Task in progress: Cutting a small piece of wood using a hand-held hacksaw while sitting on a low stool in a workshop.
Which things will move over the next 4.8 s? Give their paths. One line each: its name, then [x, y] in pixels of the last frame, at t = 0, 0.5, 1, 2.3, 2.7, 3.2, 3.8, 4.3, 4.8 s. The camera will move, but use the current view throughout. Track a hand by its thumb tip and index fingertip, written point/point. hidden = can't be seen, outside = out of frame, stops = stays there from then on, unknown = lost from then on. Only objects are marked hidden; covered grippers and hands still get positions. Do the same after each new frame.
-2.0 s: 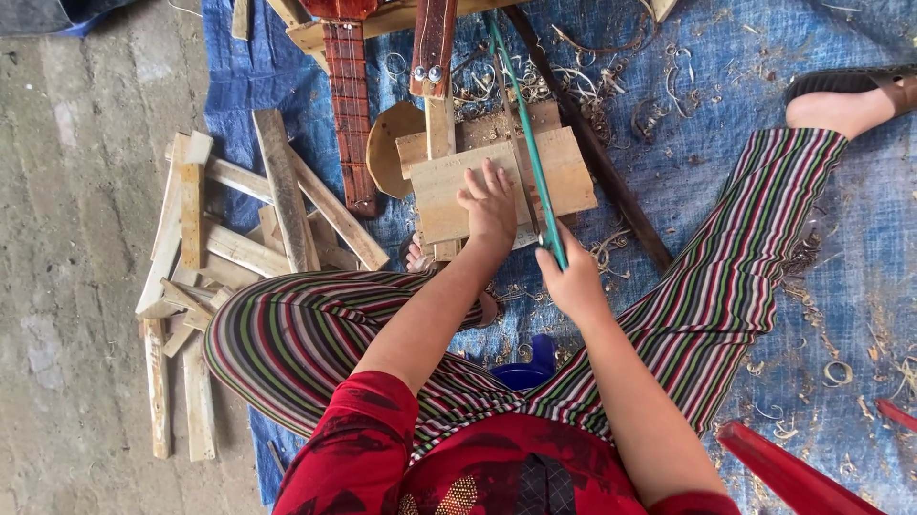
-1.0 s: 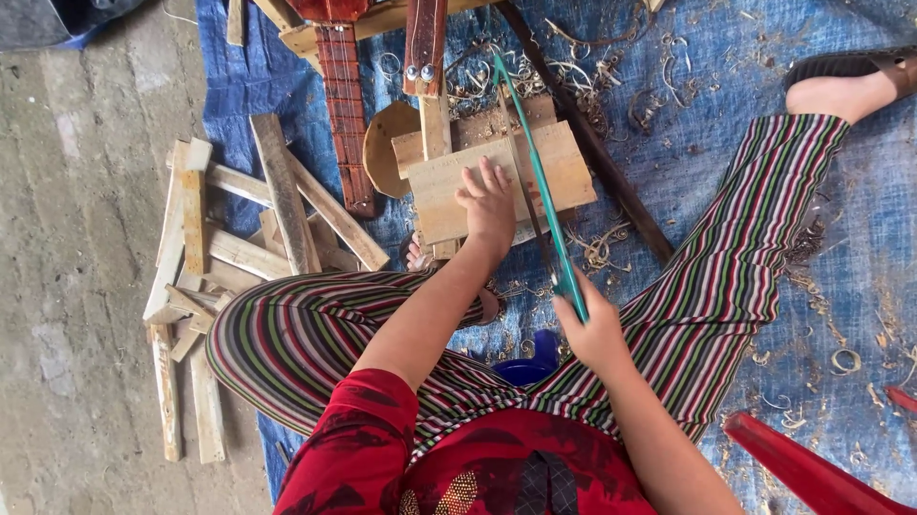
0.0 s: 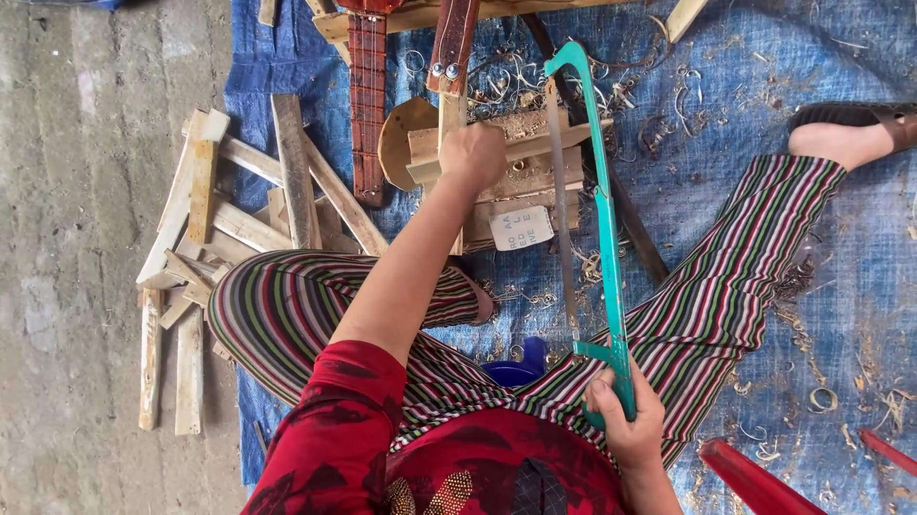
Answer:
teal hacksaw: [605, 222] [587, 242] [580, 268] [545, 225] [532, 173] [546, 229] [526, 197] [543, 233] [539, 237]
thin pale wooden board: [509, 152] [512, 175] [507, 184] [505, 182] [504, 182] [505, 183] [493, 173] stops
left hand: [490, 148]/[490, 161] [502, 189]/[506, 162] [508, 207]/[509, 172] [502, 204]/[505, 175] [502, 202]/[506, 174] [508, 204]/[510, 173] [492, 195]/[496, 166] [496, 197]/[500, 167] [500, 199]/[502, 166]
right hand: [597, 382]/[593, 390] [598, 395]/[612, 350] [596, 397]/[608, 353] [553, 340]/[565, 309] [544, 281]/[554, 253] [560, 347]/[572, 311] [541, 305]/[551, 274] [555, 346]/[569, 313] [552, 349]/[566, 314]

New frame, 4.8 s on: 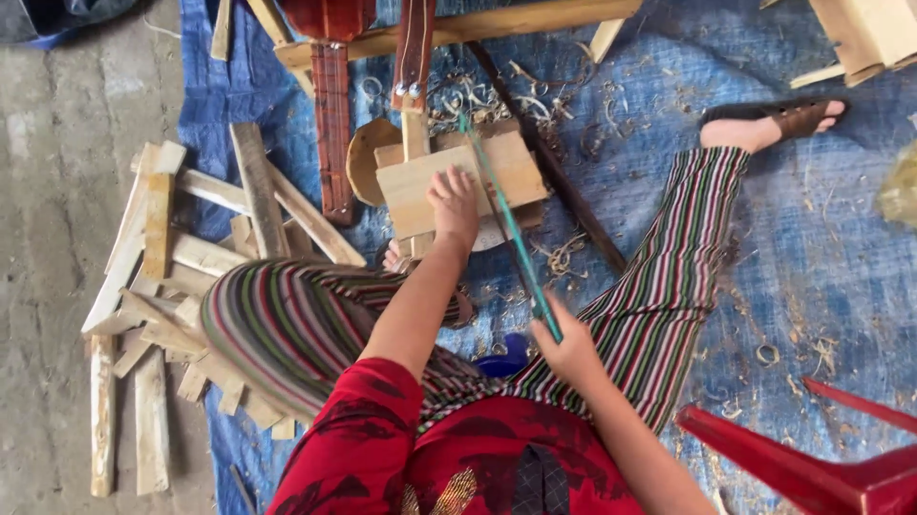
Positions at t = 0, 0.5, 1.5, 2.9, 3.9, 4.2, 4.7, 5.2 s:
teal hacksaw: [509, 226] [495, 233] [489, 182] [496, 170] [505, 217] [487, 163] [506, 214] [480, 145]
right hand: [532, 325]/[540, 294] [508, 336]/[522, 301] [505, 267]/[511, 240] [505, 255]/[514, 241] [524, 315]/[524, 283] [503, 249]/[511, 229] [521, 309]/[519, 296] [488, 234]/[496, 212]

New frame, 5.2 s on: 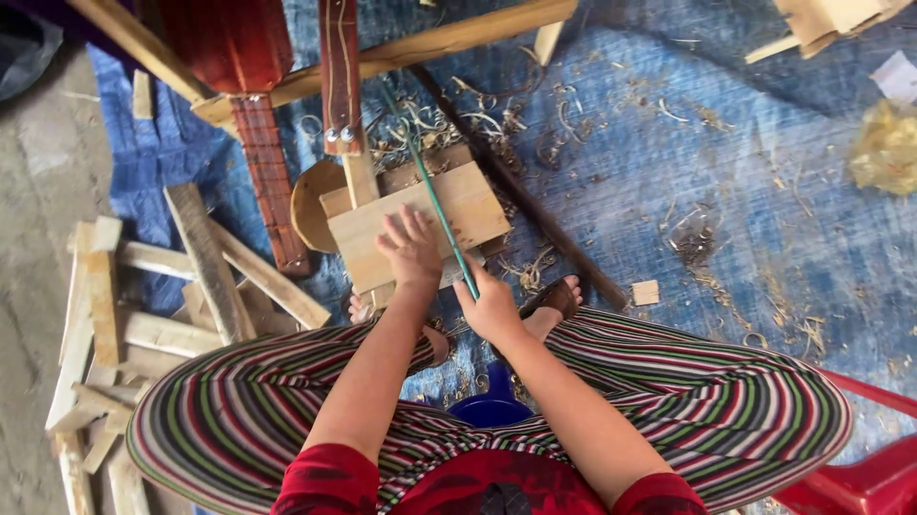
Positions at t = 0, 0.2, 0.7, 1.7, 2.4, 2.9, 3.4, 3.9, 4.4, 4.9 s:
teal hacksaw: [430, 189] [455, 231] [438, 183] [440, 187] [447, 210] [467, 254] [425, 175] [471, 260] [446, 189] [636, 212]
right hand: [454, 283]/[460, 256] [484, 335]/[485, 307] [462, 273]/[466, 252] [462, 274]/[468, 252] [473, 302]/[482, 280] [500, 362]/[497, 355] [456, 272]/[463, 249] [504, 374]/[500, 346] [469, 274]/[472, 258] [621, 254]/[617, 274]

